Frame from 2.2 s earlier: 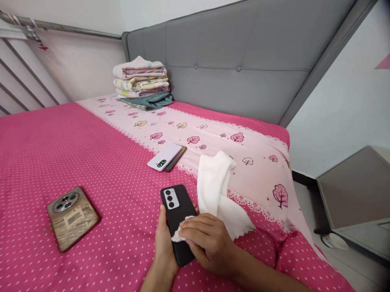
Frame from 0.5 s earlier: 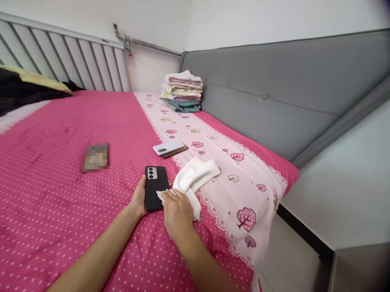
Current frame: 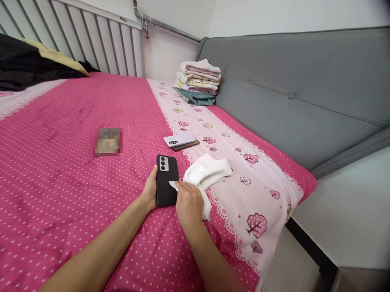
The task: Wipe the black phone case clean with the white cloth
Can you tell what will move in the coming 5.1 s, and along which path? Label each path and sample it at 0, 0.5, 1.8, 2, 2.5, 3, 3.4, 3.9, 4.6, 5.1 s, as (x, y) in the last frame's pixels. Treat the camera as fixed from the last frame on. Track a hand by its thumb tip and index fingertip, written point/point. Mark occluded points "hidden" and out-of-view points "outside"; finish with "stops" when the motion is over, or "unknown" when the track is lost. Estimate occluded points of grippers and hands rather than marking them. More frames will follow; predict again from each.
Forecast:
black-cased phone: (166, 181) (170, 181) (174, 186) (175, 187) (175, 188) (171, 183) (171, 183) (175, 187) (172, 183) (172, 182)
left hand: (159, 167)/(177, 172) (161, 167)/(181, 171) (168, 174)/(181, 179) (169, 175)/(183, 179) (170, 177)/(183, 180) (166, 173)/(182, 178) (164, 172)/(184, 178) (168, 176)/(184, 181) (166, 173)/(184, 179) (162, 169)/(181, 176)
right hand: (181, 189)/(175, 182) (189, 188)/(182, 178) (191, 189)/(186, 179) (194, 189)/(189, 179) (192, 189)/(187, 181) (181, 195)/(173, 188) (178, 195)/(169, 191) (191, 190)/(185, 182) (178, 197)/(171, 191) (169, 206)/(160, 203)

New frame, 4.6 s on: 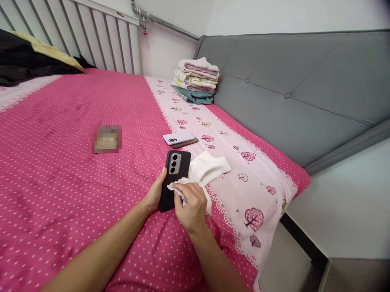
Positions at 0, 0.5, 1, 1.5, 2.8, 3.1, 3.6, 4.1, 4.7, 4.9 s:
left hand: (167, 169)/(185, 174) (164, 165)/(182, 172) (167, 170)/(185, 176) (169, 171)/(184, 174) (163, 165)/(178, 172) (166, 168)/(184, 174) (168, 171)/(183, 173) (164, 165)/(179, 173) (162, 165)/(176, 172) (164, 166)/(180, 173)
right hand: (179, 192)/(172, 186) (171, 200)/(163, 197) (179, 191)/(171, 187) (189, 185)/(183, 180) (173, 195)/(165, 193) (180, 191)/(171, 187) (187, 186)/(180, 181) (175, 194)/(168, 189) (171, 197)/(163, 195) (174, 194)/(166, 191)

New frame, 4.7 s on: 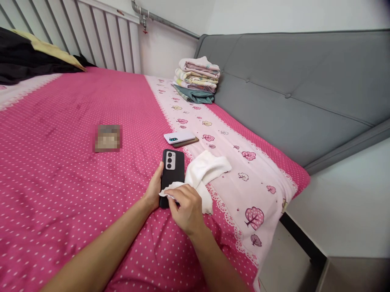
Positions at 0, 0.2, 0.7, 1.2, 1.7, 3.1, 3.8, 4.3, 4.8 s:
left hand: (163, 164)/(177, 171) (165, 165)/(181, 172) (170, 171)/(184, 175) (172, 169)/(184, 174) (167, 165)/(177, 173) (172, 172)/(182, 175) (169, 167)/(184, 173) stops
right hand: (173, 196)/(164, 193) (175, 193)/(167, 190) (188, 186)/(181, 181) (183, 188)/(176, 183) (173, 196)/(164, 193) (186, 186)/(179, 181) (180, 190)/(172, 185) (175, 194)/(167, 190) (172, 198)/(164, 195)

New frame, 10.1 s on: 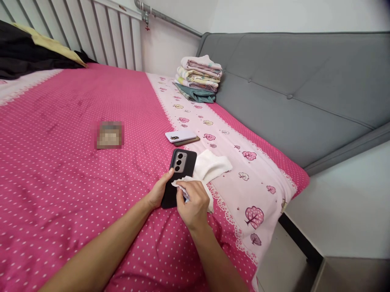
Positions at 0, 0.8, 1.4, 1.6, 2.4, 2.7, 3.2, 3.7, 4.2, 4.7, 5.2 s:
right hand: (183, 188)/(177, 184) (175, 194)/(169, 191) (176, 193)/(170, 191) (177, 192)/(170, 189) (185, 187)/(178, 182) (187, 185)/(181, 181) (187, 185)/(182, 180) (184, 188)/(177, 184) (177, 193)/(171, 190) (176, 194)/(169, 191) (182, 189)/(175, 185)

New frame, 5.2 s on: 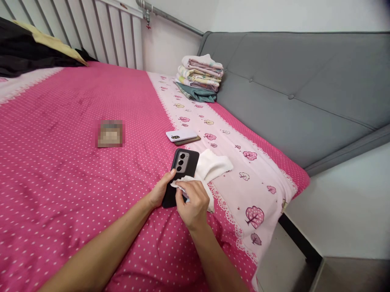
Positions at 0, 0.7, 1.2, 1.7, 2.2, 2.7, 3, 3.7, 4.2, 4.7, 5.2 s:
right hand: (183, 188)/(176, 184) (189, 184)/(184, 179) (190, 185)/(185, 180) (187, 187)/(182, 183) (180, 192)/(175, 188) (180, 190)/(171, 187) (183, 187)/(176, 183) (191, 184)/(185, 179) (192, 183)/(187, 178) (187, 189)/(182, 185) (182, 188)/(175, 185)

